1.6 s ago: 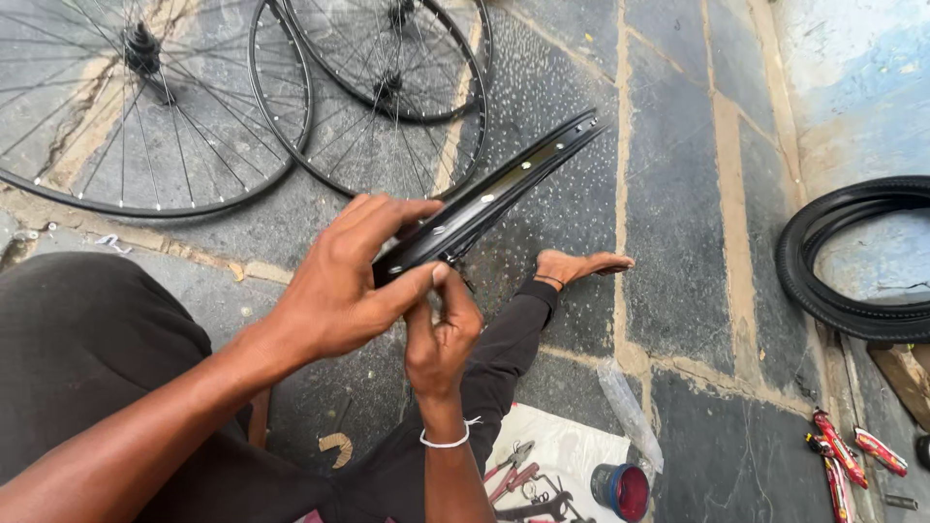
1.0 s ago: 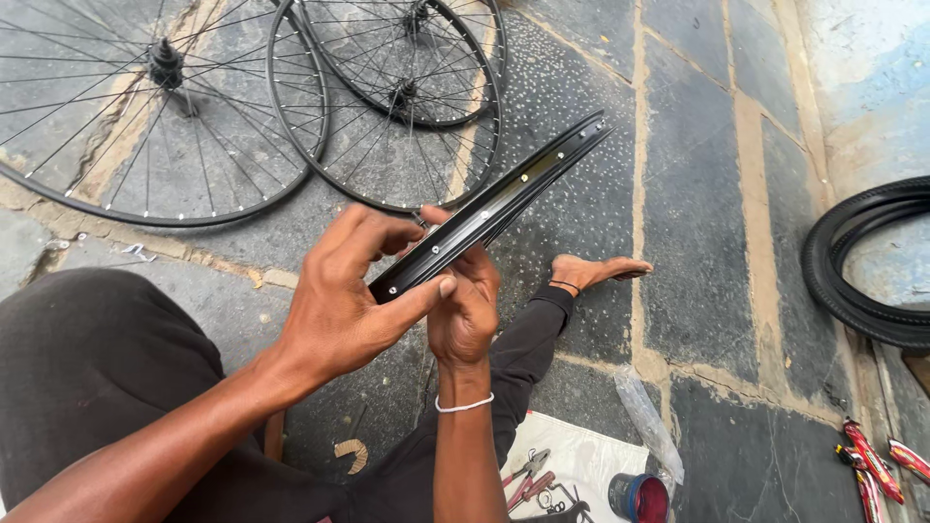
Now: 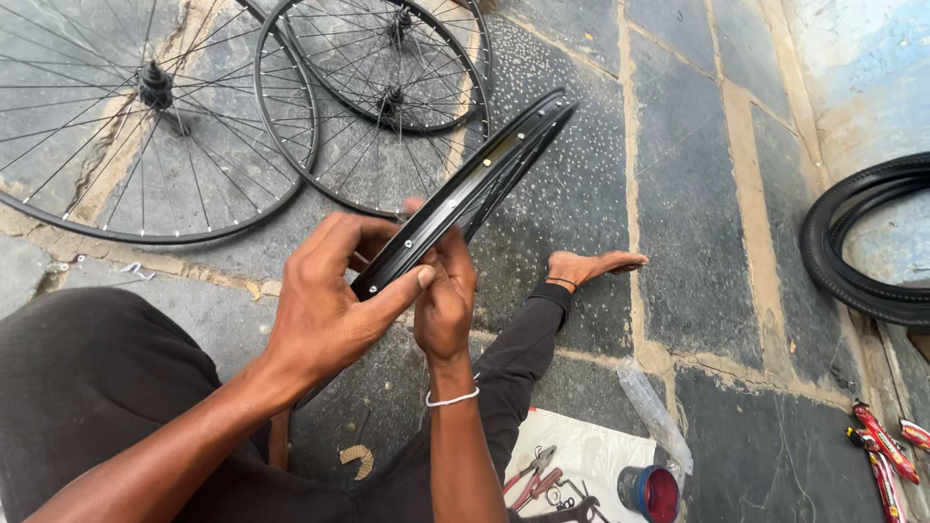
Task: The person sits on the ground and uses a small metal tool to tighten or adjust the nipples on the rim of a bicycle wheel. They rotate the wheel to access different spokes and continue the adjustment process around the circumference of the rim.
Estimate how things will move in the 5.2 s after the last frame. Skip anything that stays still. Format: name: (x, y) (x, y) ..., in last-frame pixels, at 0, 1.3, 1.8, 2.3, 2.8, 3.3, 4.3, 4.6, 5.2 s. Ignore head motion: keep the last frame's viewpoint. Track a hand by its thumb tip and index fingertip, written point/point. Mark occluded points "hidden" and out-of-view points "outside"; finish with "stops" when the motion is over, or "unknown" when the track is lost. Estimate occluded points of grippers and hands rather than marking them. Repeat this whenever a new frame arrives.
black spoked bicycle wheel: (450, 205) (450, 207) (451, 208) (464, 200) (463, 220) (459, 210) (466, 224) stops
small metal spoke wrench: hidden (427, 267) hidden hidden hidden (436, 262) (451, 269) (455, 271) hidden
left hand: (423, 276)/(396, 237) (424, 290)/(421, 225) (428, 278)/(399, 238) (431, 262)/(422, 217) (429, 285)/(414, 241) (425, 288)/(401, 249) (437, 303)/(434, 255) (441, 282)/(433, 224) (432, 292)/(406, 257)
right hand: (428, 251)/(417, 211) (412, 289)/(433, 249) (429, 256)/(423, 220) (435, 276)/(438, 255) (439, 290)/(447, 247) (425, 278)/(435, 245) (413, 289)/(443, 271) (450, 291)/(463, 272) (430, 288)/(419, 234)

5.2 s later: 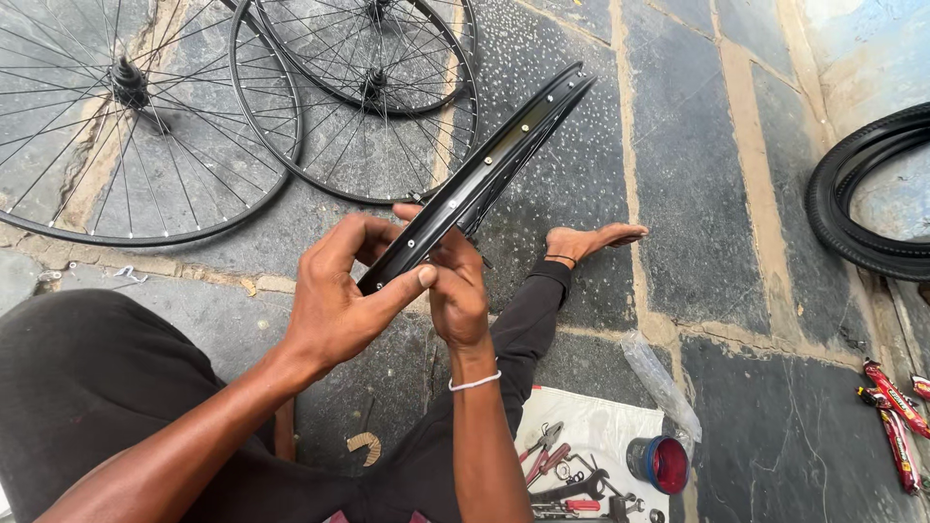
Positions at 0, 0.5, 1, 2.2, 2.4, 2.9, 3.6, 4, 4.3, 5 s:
left hand: (429, 274)/(400, 241) (412, 262)/(392, 209) (423, 272)/(399, 221) (425, 277)/(398, 215) (426, 277)/(402, 239) (436, 294)/(437, 239) (427, 279)/(402, 227) (431, 286)/(420, 234) (429, 287)/(412, 235) (429, 289)/(408, 246)
right hand: (427, 271)/(412, 216) (419, 248)/(415, 226) (421, 267)/(424, 238) (426, 280)/(425, 225) (426, 281)/(406, 221) (404, 284)/(426, 266) (440, 294)/(436, 240) (440, 280)/(444, 258) (423, 259)/(441, 242) (432, 261)/(444, 250)

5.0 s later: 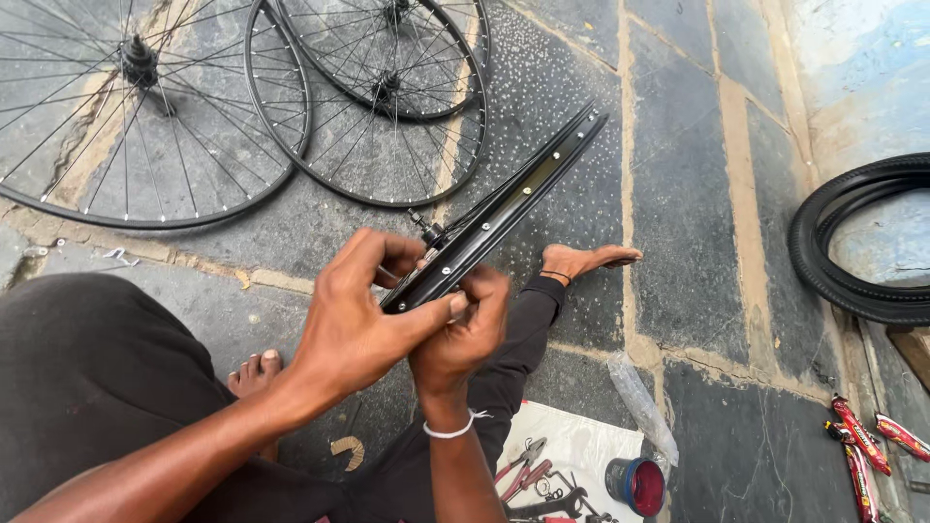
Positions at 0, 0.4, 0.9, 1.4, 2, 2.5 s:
small metal spoke wrench: hidden hidden (444, 298) (475, 274) hidden hidden
left hand: (446, 307)/(429, 262) (447, 311)/(443, 256) (447, 313)/(444, 262) (436, 288)/(441, 235) (442, 296)/(424, 249) (442, 299)/(424, 256)
right hand: (450, 280)/(461, 268) (441, 279)/(459, 268) (426, 309)/(441, 294) (471, 297)/(488, 270) (469, 276)/(457, 249) (457, 280)/(455, 261)

